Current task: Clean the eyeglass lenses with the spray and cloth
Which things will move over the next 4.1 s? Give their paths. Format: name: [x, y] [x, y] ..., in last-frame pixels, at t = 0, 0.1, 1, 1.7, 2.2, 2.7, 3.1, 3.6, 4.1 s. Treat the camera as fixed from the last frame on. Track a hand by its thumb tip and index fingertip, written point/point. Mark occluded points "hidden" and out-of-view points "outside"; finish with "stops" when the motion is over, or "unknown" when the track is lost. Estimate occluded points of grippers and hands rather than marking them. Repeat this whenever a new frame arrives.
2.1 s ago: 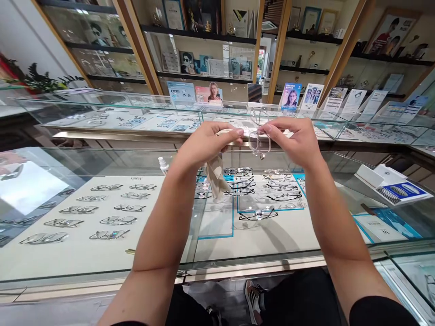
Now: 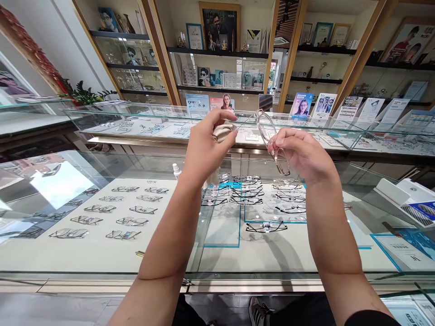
clear-framed eyeglasses: [271, 142] [270, 144] [275, 133] [308, 108] [291, 119] [292, 118] [289, 119] [262, 158] [243, 179]
beige cleaning cloth: [223, 133] [220, 130] [253, 140] [251, 158] [206, 244] [209, 237] stops
small white spray bottle: [177, 171] [177, 171] [177, 171] [177, 171] [177, 171] [177, 171] [176, 174] [212, 177] [218, 195]
left hand: [233, 133]/[236, 122] [227, 129]/[231, 116] [253, 144]/[262, 135] [262, 157]/[260, 157] [234, 203]/[235, 194] [186, 170]/[171, 162] [186, 172]/[183, 169] [227, 162]/[224, 163] [222, 160]/[228, 183]
right hand: [273, 142]/[279, 147] [271, 145]/[277, 151] [278, 132]/[281, 138] [310, 115]/[302, 124] [295, 121]/[290, 129] [295, 120]/[290, 127] [296, 121]/[297, 128] [258, 161]/[263, 164] [242, 181]/[248, 184]

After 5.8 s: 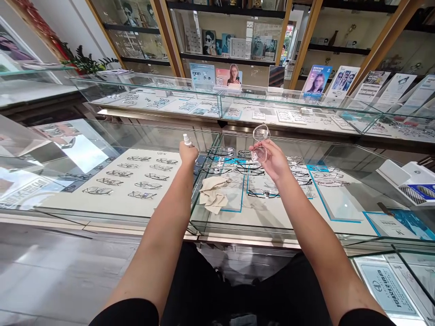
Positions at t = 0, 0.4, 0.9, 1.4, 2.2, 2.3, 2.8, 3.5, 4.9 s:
clear-framed eyeglasses: [260, 144] [261, 143] [261, 141] [261, 142] [253, 144] [250, 146] [250, 145] [254, 146] [259, 137]
beige cleaning cloth: [214, 194] [214, 194] [215, 196] [224, 183] [225, 178] [225, 178] [230, 173] [237, 176] [231, 160]
right hand: [260, 140]/[263, 144] [261, 139]/[265, 144] [261, 138]/[265, 143] [260, 139]/[265, 144] [253, 143]/[257, 148] [250, 146]/[253, 150] [252, 147]/[255, 151] [256, 145]/[259, 149] [261, 139]/[262, 143]

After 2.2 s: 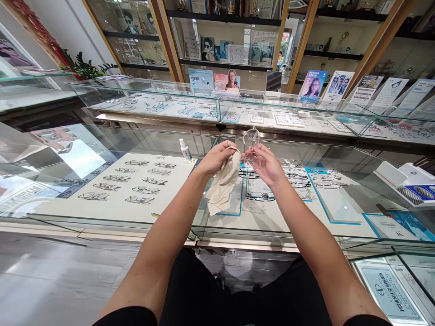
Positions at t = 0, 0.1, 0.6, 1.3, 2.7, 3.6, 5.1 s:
clear-framed eyeglasses: [251, 149] [248, 150] [248, 149] [252, 150] [258, 141] [251, 146] [247, 148]
beige cleaning cloth: [224, 183] [224, 183] [229, 178] [235, 181] [230, 164] [238, 173] [240, 174]
left hand: [238, 152]/[235, 149] [238, 149]/[235, 147] [231, 148]/[232, 149] [226, 159]/[222, 167] [210, 145]/[208, 147] [233, 161]/[224, 162] [236, 165]/[228, 165]

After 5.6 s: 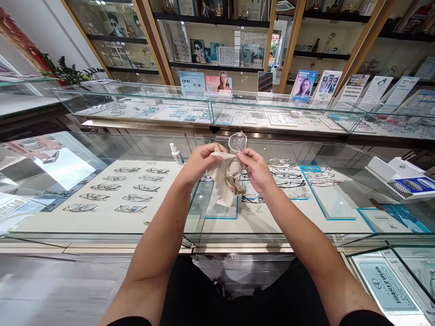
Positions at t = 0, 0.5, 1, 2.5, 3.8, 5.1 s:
clear-framed eyeglasses: [239, 152] [237, 153] [240, 151] [248, 144] [245, 143] [264, 92]
beige cleaning cloth: [228, 177] [228, 180] [233, 180] [236, 175] [239, 170] [254, 134]
left hand: [223, 158]/[213, 161] [235, 165]/[224, 166] [239, 157]/[232, 160] [245, 158]/[242, 160] [251, 165]/[246, 163] [270, 112]/[264, 122]
right hand: [238, 153]/[241, 157] [235, 155]/[239, 159] [238, 153]/[242, 156] [245, 147]/[249, 149] [242, 146]/[247, 150] [266, 91]/[265, 105]

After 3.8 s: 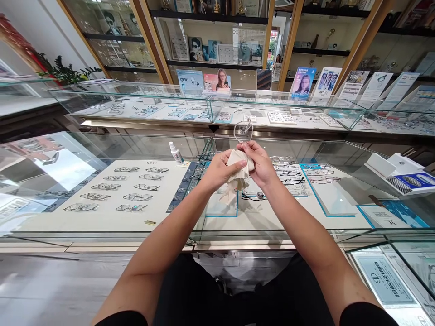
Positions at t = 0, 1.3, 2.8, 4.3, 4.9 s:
clear-framed eyeglasses: [244, 141] [262, 89] [260, 86] [243, 106] [245, 103]
beige cleaning cloth: [238, 168] [253, 132] [254, 125] [235, 119] [236, 118]
left hand: [250, 163]/[245, 160] [268, 109]/[262, 120] [267, 110]/[263, 108] [243, 90]/[240, 93] [242, 90]/[233, 87]
right hand: [241, 144]/[246, 148] [264, 88]/[263, 102] [262, 91]/[259, 101] [239, 105]/[246, 115] [242, 103]/[248, 114]

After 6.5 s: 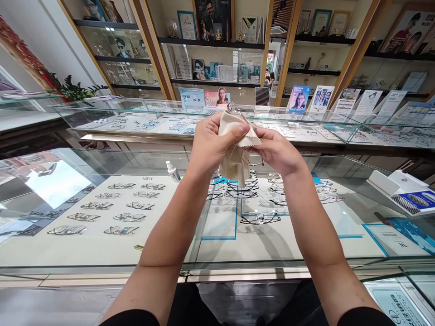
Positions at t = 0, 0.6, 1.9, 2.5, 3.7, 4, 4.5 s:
beige cleaning cloth: [236, 143] [234, 152] [238, 142] [240, 139] [236, 138] [234, 137] [239, 138]
left hand: [254, 125]/[245, 127] [243, 117]/[244, 125] [256, 130]/[249, 118] [256, 126]/[248, 125] [253, 125]/[242, 121] [239, 112]/[238, 121] [244, 126]/[239, 116]
right hand: [245, 145]/[245, 141] [249, 142]/[252, 148] [248, 133]/[251, 138] [247, 129]/[249, 133] [244, 137]/[247, 141] [239, 140]/[243, 145] [250, 130]/[255, 138]

